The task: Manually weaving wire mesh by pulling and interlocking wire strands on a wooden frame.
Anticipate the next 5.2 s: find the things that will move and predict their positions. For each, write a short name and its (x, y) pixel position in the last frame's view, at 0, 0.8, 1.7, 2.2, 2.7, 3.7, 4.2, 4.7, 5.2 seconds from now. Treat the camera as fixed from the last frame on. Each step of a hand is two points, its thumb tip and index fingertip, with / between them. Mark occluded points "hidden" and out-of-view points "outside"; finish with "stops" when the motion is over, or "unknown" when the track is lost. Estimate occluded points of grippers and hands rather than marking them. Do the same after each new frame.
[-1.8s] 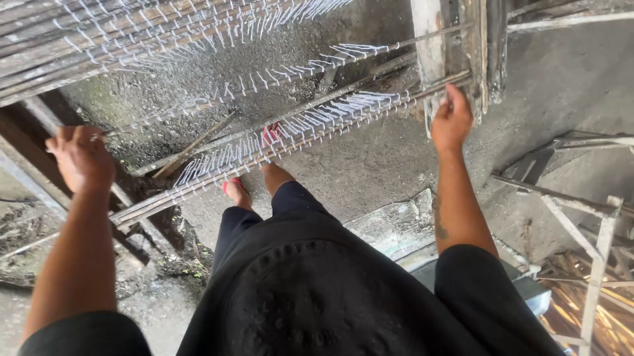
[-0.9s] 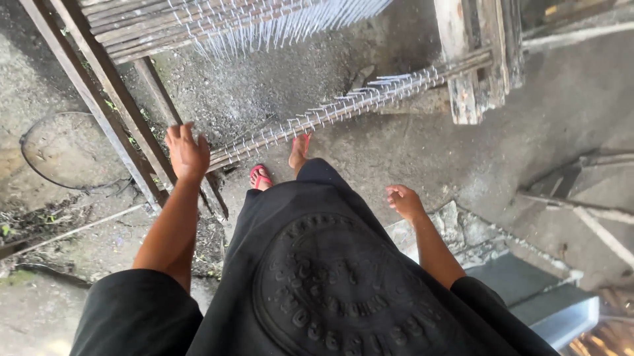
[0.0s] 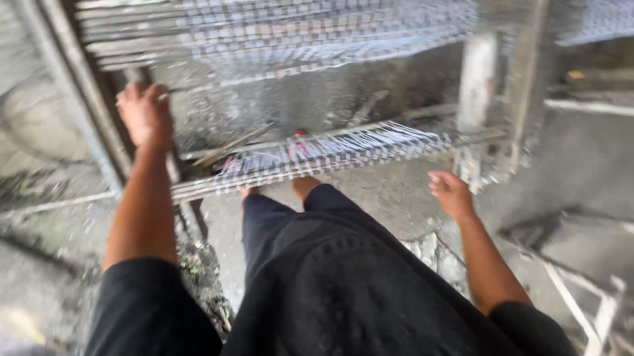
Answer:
wooden rod with white strands: (312, 67) (326, 110) (297, 104) (279, 104) (272, 106) (285, 104) (284, 106) (290, 104) (290, 105)
left hand: (163, 99)/(164, 91) (176, 131)/(181, 124) (178, 123)/(182, 119) (173, 124)/(180, 118) (178, 126)/(180, 115) (173, 126)/(181, 120) stops
right hand: (434, 179)/(430, 174) (330, 208)/(326, 198) (228, 112)/(230, 99) (216, 118)/(219, 135) (218, 118)/(219, 131) (240, 118)/(234, 126) (236, 116)/(240, 133) (277, 114)/(281, 109) (251, 120)/(249, 128)

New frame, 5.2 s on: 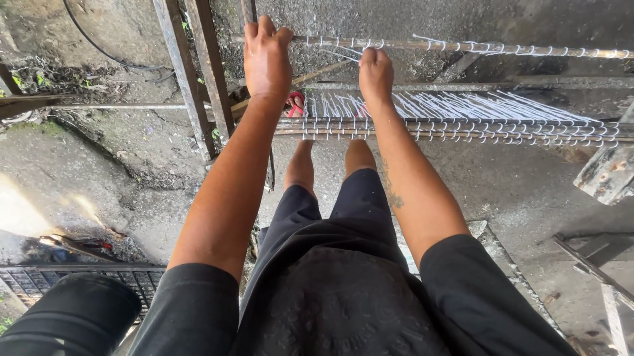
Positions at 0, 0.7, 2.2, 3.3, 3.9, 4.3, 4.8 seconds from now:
wooden rod with white strands: (436, 45) (452, 44) (461, 46) (478, 46) (485, 49) (500, 50) (497, 51)
left hand: (276, 50)/(287, 46) (273, 49)/(288, 41) (269, 48)/(284, 41) (268, 68)/(282, 41) (278, 93)/(287, 41) (280, 101)/(292, 44) (278, 100)/(290, 43)
right hand: (368, 56)/(362, 66) (427, 58)/(433, 49) (435, 57)/(423, 57) (463, 58)/(450, 61) (447, 53)/(435, 67) (510, 54)/(515, 44) (472, 61)/(459, 71)

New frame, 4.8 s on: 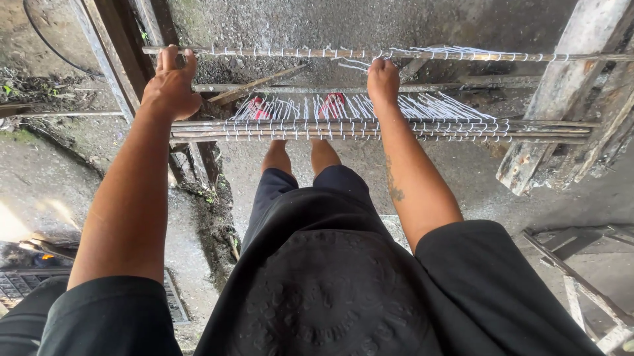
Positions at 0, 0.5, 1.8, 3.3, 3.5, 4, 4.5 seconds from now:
right hand: (380, 63)/(370, 73) (380, 58)/(374, 67) (404, 62)/(396, 76) (429, 58)/(414, 70) (426, 60)/(413, 70) (427, 62)/(425, 61) (462, 75)/(453, 81)

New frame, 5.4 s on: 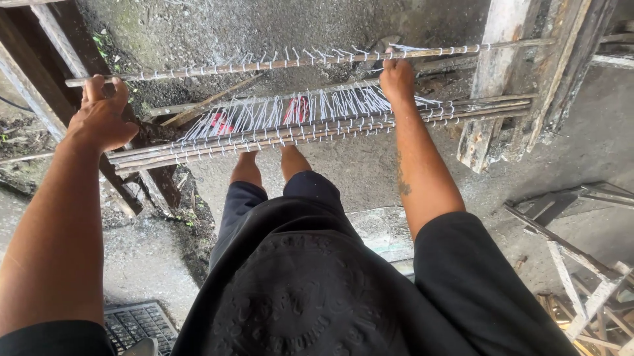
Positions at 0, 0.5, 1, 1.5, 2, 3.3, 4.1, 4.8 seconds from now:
wooden rod with white strands: (315, 61) (312, 60) (311, 61) (310, 62) (310, 62) (306, 60) (304, 100) (316, 105)
left hand: (126, 133)/(122, 80) (125, 132)/(123, 81) (126, 133)/(123, 82) (128, 133)/(122, 81) (127, 133)/(122, 81) (128, 132)/(123, 83) (140, 167)/(138, 124) (209, 257)/(207, 242)
right hand: (391, 59)/(384, 75) (428, 60)/(416, 62) (419, 55)/(411, 66) (455, 54)/(451, 38) (441, 57)/(430, 66) (454, 56)/(461, 51) (473, 128)/(467, 89) (347, 241)/(345, 236)

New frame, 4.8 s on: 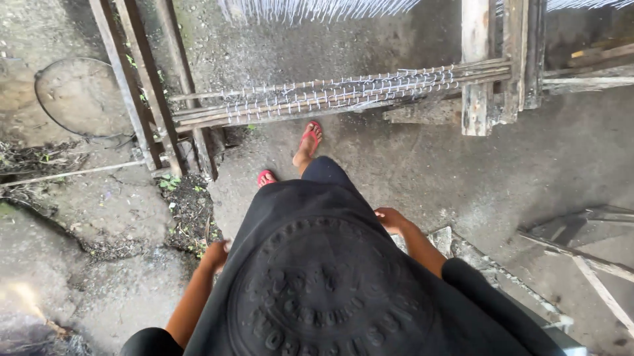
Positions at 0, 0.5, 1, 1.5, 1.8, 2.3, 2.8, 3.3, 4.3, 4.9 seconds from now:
wooden rod with white strands: hidden outside outside (328, 16) (327, 48) (327, 43) (310, 48) (299, 47) (298, 52) (299, 57)
left hand: (234, 250)/(232, 238) (212, 159)/(209, 140) (193, 20)/outside (187, 42)/(188, 15) (192, 72)/(195, 45) (195, 90)/(197, 61) (177, 109)/(181, 92) (188, 98)/(188, 64) (182, 107)/(194, 70) (191, 109)/(193, 71)
right hand: (372, 217)/(369, 217) (382, 76)/(376, 63) (368, 2)/outside (365, 42)/(372, 17) (368, 67)/(375, 44) (307, 87)/(306, 76) (286, 91)/(281, 86) (237, 87)/(236, 59) (239, 84)/(234, 65) (256, 71)/(262, 54)

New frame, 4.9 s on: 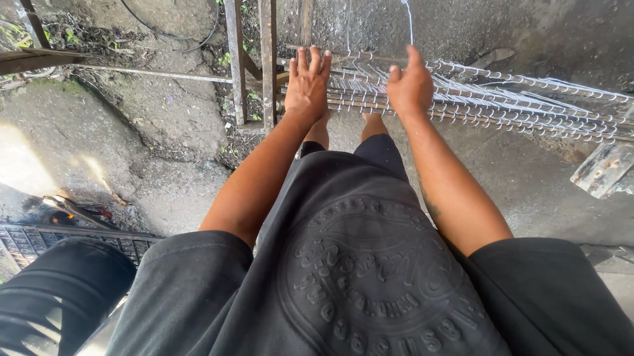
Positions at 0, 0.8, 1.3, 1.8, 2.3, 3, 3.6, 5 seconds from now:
wooden rod with white strands: (456, 67) (467, 72) (476, 76) (476, 76) (475, 78) (487, 79) stops
right hand: (396, 67)/(411, 46) (418, 73)/(436, 51) (443, 80)/(459, 68) (418, 81)/(421, 60) (420, 79)/(428, 53) (441, 87)/(444, 64) (439, 83)/(444, 56) (466, 88)/(473, 65)

